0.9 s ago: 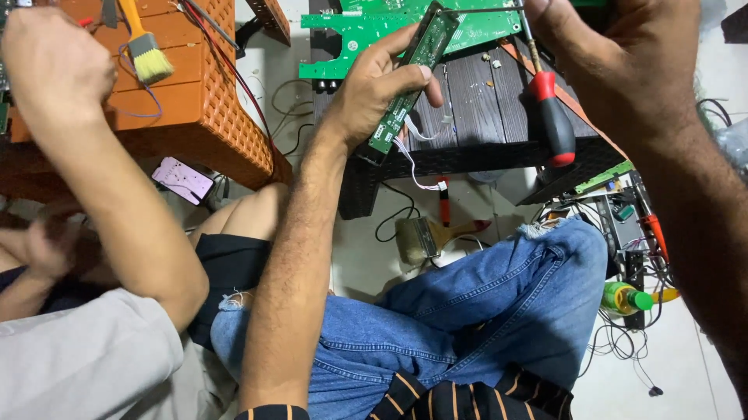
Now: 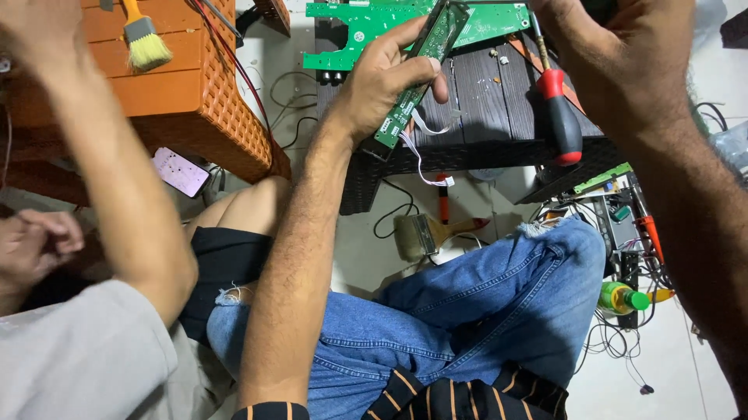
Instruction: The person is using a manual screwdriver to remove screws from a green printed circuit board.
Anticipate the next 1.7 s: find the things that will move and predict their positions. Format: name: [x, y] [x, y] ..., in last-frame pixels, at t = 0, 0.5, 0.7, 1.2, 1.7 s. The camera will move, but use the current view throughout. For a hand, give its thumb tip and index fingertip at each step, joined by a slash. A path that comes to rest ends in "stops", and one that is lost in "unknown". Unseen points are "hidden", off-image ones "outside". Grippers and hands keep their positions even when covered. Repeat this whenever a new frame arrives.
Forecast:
green-handled screwdriver: [540, 2] [509, 34] [499, 47] [502, 35] [519, 26]
left hand: [438, 66]/[451, 13] [434, 65]/[451, 14] [433, 64]/[448, 17] [433, 71]/[443, 32] [433, 83]/[449, 40]
right hand: outside/[548, 20] [498, 22]/[498, 20] [484, 27]/[489, 33] [490, 26]/[496, 64] [524, 49]/[501, 29]

